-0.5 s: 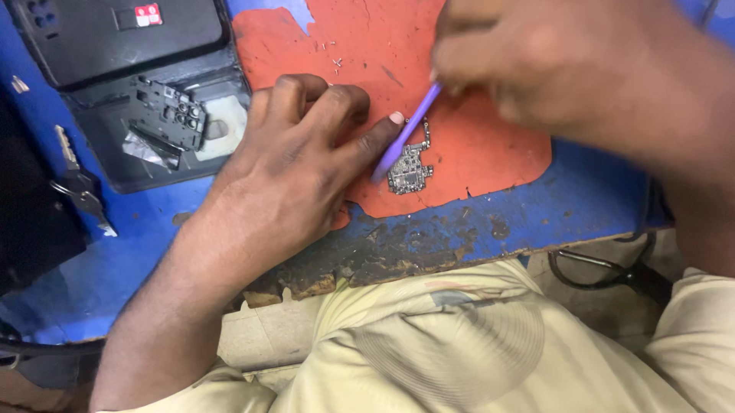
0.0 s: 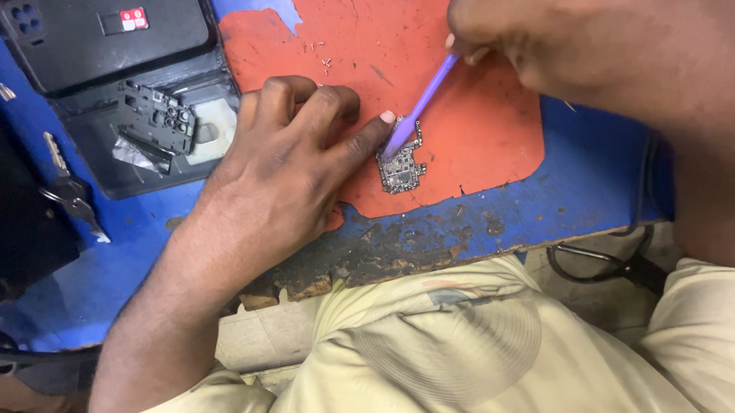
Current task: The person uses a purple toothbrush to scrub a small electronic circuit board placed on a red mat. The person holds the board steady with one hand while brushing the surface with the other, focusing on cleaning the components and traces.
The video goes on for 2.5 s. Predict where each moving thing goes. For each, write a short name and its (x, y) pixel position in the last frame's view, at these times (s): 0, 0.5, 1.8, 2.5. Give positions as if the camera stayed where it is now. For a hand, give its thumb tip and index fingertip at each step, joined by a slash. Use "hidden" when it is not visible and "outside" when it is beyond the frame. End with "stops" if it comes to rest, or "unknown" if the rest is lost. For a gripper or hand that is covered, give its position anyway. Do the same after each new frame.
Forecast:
purple toothbrush: (427, 95) (406, 123) (434, 109) (442, 94)
right hand: (507, 47)/(481, 36) (484, 78)/(459, 80) (499, 82)/(477, 77) (519, 64)/(486, 60)

